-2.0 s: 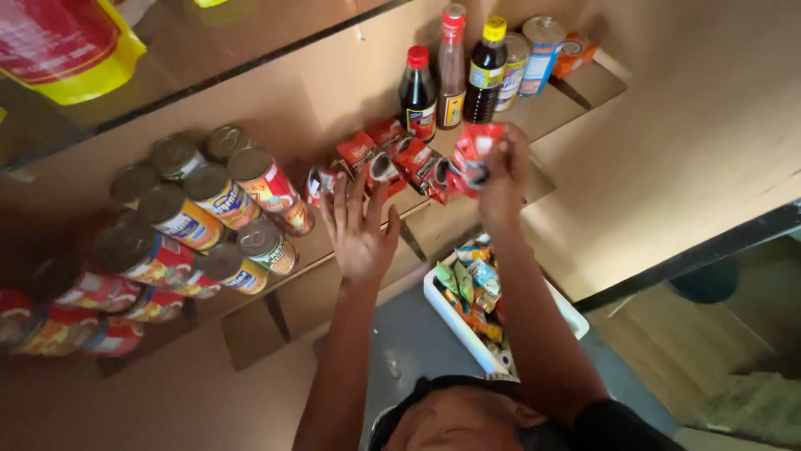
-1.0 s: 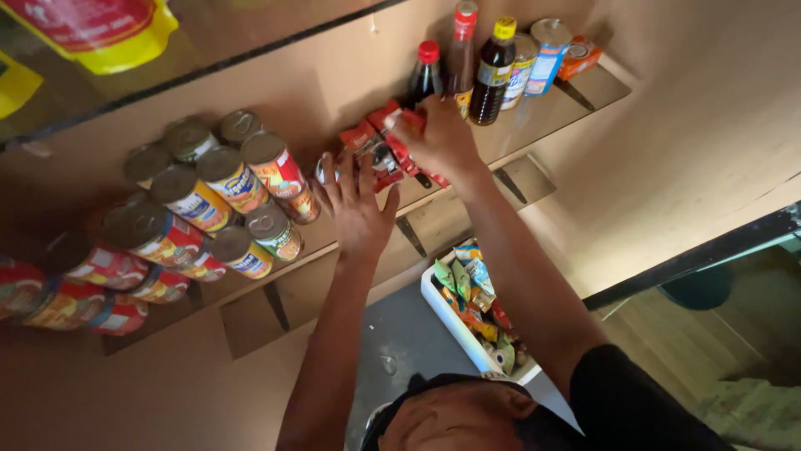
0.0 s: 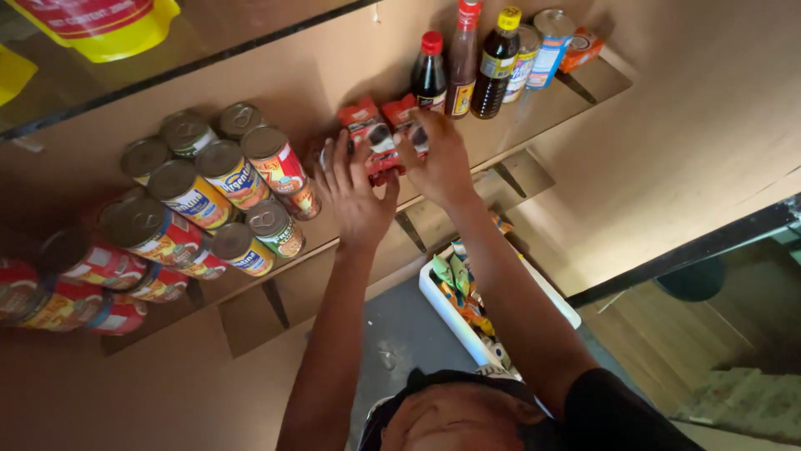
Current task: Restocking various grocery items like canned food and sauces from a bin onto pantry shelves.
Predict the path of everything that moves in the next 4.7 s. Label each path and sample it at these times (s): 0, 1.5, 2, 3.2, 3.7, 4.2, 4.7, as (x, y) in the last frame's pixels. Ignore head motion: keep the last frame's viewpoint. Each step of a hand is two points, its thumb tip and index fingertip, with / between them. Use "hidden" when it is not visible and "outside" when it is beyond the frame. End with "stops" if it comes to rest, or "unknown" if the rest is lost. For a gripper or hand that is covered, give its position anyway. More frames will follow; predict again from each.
strip of red coffee sachets: (376, 138) (376, 130) (390, 141) (388, 144) (370, 139) (359, 155) (372, 167)
left hand: (391, 171)/(360, 138) (389, 174)/(358, 126) (393, 182)/(367, 139) (387, 179)/(369, 152) (386, 182)/(369, 157) (387, 212)/(352, 181) (376, 227)/(349, 196)
right hand: (399, 130)/(412, 112) (376, 153)/(393, 98) (395, 203)/(411, 145) (402, 161)/(423, 121) (375, 143)/(380, 101) (358, 164)/(362, 126) (372, 206)/(366, 143)

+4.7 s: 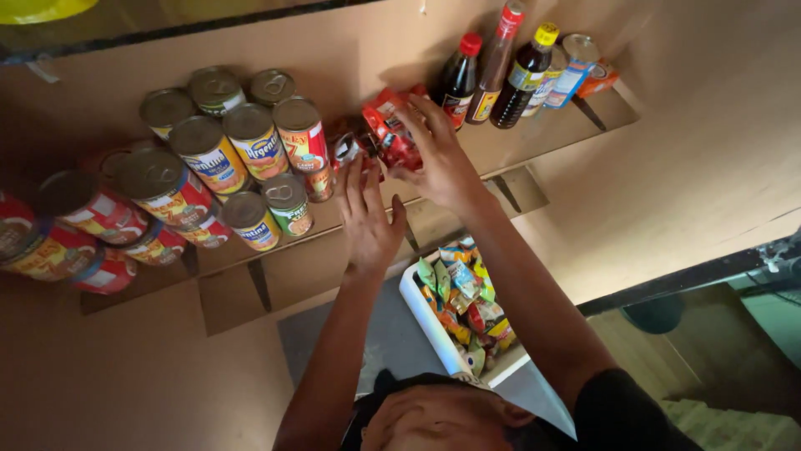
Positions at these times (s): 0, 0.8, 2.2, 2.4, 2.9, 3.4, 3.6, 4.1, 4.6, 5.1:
strip of red coffee sachets: (386, 133) (383, 137) (346, 157) (346, 157) hidden hidden hidden hidden hidden hidden
left hand: (392, 197)/(372, 161) (384, 195)/(374, 172) (458, 339)/(459, 332) (467, 368)/(466, 363) (489, 387)/(487, 386) (472, 368)/(473, 364) (469, 365)/(471, 359) (475, 357)/(475, 354) (474, 367)/(472, 359) (474, 368)/(472, 360)
right hand: (392, 174)/(399, 106) (400, 167)/(389, 122) (513, 399)/(510, 387) (499, 432)/(498, 425) (485, 420)/(483, 415) (484, 376)/(484, 373) (489, 368)/(487, 363) (484, 344)/(488, 338) (486, 347)/(501, 336) (477, 351)/(489, 355)

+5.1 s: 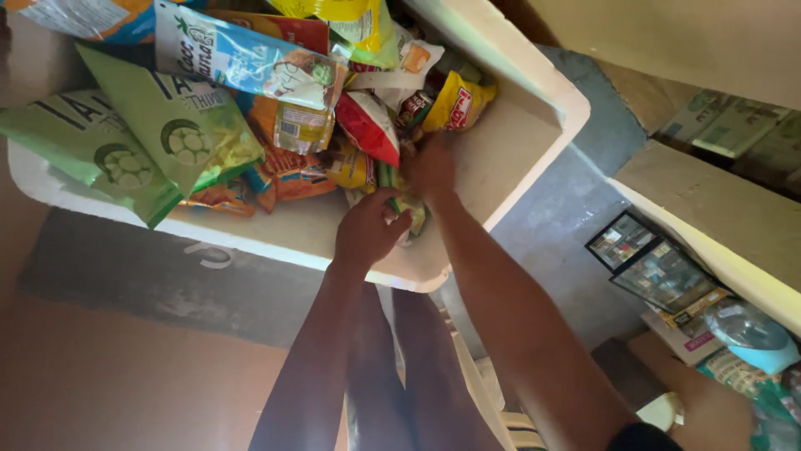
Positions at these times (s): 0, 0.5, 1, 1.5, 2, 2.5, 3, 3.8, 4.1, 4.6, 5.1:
small orange can: hidden (428, 152) (422, 244) (431, 307) (436, 328) (361, 321) (360, 306) (332, 319) (325, 409) outside hidden
white sticker label roll with blue core: (407, 237) (407, 237) (407, 237) (407, 237) (407, 237) (407, 237) (407, 237) (380, 246) (440, 391) hidden hidden
left hand: (411, 216)/(398, 195) (408, 227)/(401, 210) (393, 229)/(424, 224) (384, 283)/(439, 281) (392, 298)/(439, 293) (338, 315)/(357, 296) (377, 323)/(348, 282) (308, 305)/(327, 288) (289, 373)/(315, 351) outside unknown
right hand: (402, 141)/(428, 132) (417, 166)/(433, 155) (427, 298)/(458, 257) (440, 375)/(470, 336) (455, 394)/(462, 388) (458, 348)/(451, 341) (402, 229)/(402, 217) (381, 235)/(393, 229) (429, 332)/(436, 319) outside unknown

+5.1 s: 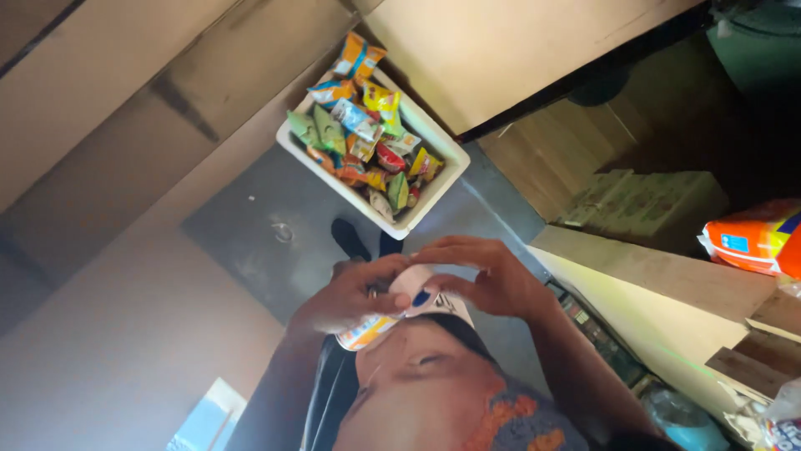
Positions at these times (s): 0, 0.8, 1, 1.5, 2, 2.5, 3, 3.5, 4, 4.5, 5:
small orange can: (368, 328) (299, 370) (281, 381) (246, 414) (238, 391) (250, 382) (265, 382) (284, 410) (292, 411) (301, 412) hidden
white sticker label roll with blue core: (417, 288) (344, 318) (318, 323) (285, 385) (277, 366) (301, 350) (300, 356) (311, 367) (307, 378) (329, 374) (320, 352)
left hand: (408, 310)/(423, 278) (340, 339)/(342, 314) (321, 348)/(321, 322) (294, 409)/(297, 362) (285, 399)/(284, 357) (291, 385)/(280, 359) (312, 397)/(296, 367) (310, 403)/(320, 366) (323, 420)/(316, 384) (333, 421)/(345, 371) (338, 381)/(329, 351)
right hand: (432, 295)/(420, 254) (388, 316)/(378, 290) (379, 313)/(374, 295) (346, 308)/(339, 302) (358, 290)/(349, 285) (352, 320)/(332, 340) (335, 314)/(337, 317) (326, 331)/(338, 325) (333, 355)/(343, 334) (343, 338)/(359, 329) (325, 378)/(337, 343)

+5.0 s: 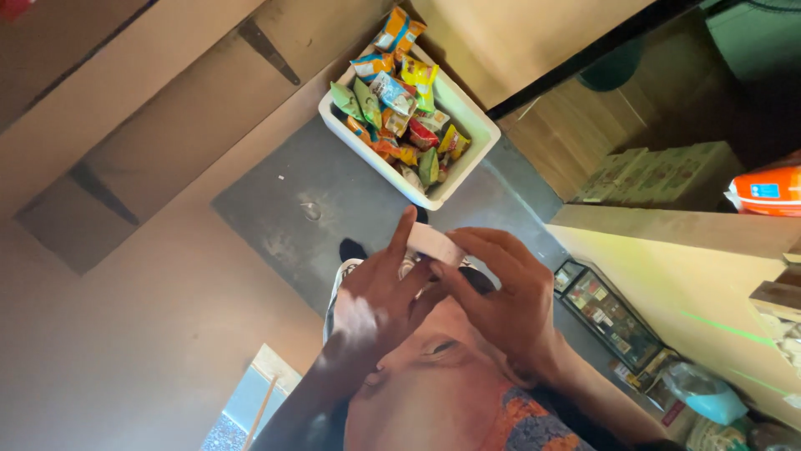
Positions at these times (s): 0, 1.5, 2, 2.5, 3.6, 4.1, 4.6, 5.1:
small orange can: hidden (361, 326) (359, 330) (359, 337) (345, 336) (331, 345) (341, 349) (341, 345)
white sticker label roll with blue core: (436, 246) (396, 271) (394, 277) (395, 288) (388, 278) (365, 292) (373, 297) (376, 294)
left hand: (441, 280)/(434, 254) (392, 255)/(413, 246) (397, 260)/(412, 265) (394, 264)/(414, 260) (359, 281)/(387, 248) (356, 271)/(380, 247) (365, 270)/(388, 250) (366, 265)/(393, 256)
right hand: (440, 269)/(454, 235) (409, 305)/(405, 271) (411, 314)/(416, 287) (407, 319)/(400, 282) (387, 313)/(389, 270) (383, 311)/(360, 289) (390, 307)/(376, 294) (395, 308)/(387, 294)

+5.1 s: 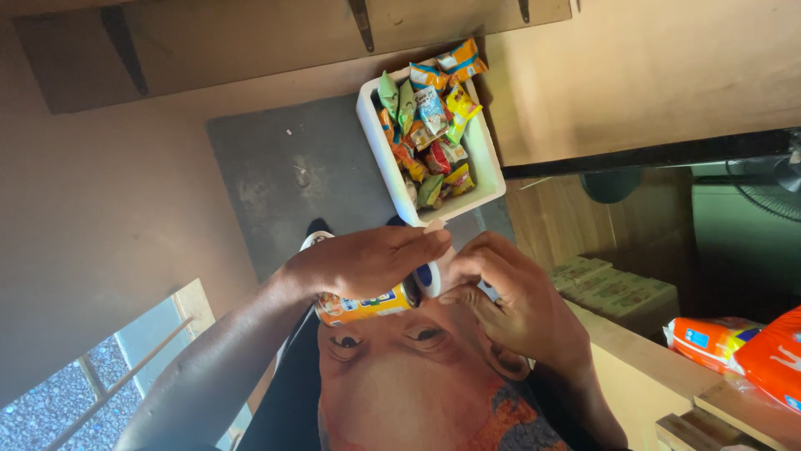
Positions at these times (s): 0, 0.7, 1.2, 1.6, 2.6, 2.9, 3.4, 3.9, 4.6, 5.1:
small orange can: (365, 302) (365, 296) (366, 271) (379, 253) (382, 183) (391, 176) (394, 191) (399, 213) (425, 208) (479, 190)
white sticker label roll with blue core: (433, 272) (433, 273) (419, 233) (412, 215) (412, 181) (421, 179) (430, 175) (436, 176) (436, 176) hidden
left hand: (437, 243)/(446, 249) (428, 260)/(452, 253) (428, 223)/(417, 227) (419, 220)/(395, 210) (412, 190)/(411, 171) (419, 189)/(413, 164) (432, 174)/(423, 163) (407, 191)/(409, 204) (433, 157)/(455, 175) (494, 124)/(505, 145)
right hand: (450, 292)/(452, 276) (459, 293)/(456, 273) (514, 244)/(521, 242) (451, 261)/(455, 256) (386, 278)/(386, 282) (388, 275)/(387, 280) (391, 275)/(389, 277) (397, 276)/(393, 279) (491, 213)/(488, 211) (538, 176)/(555, 161)

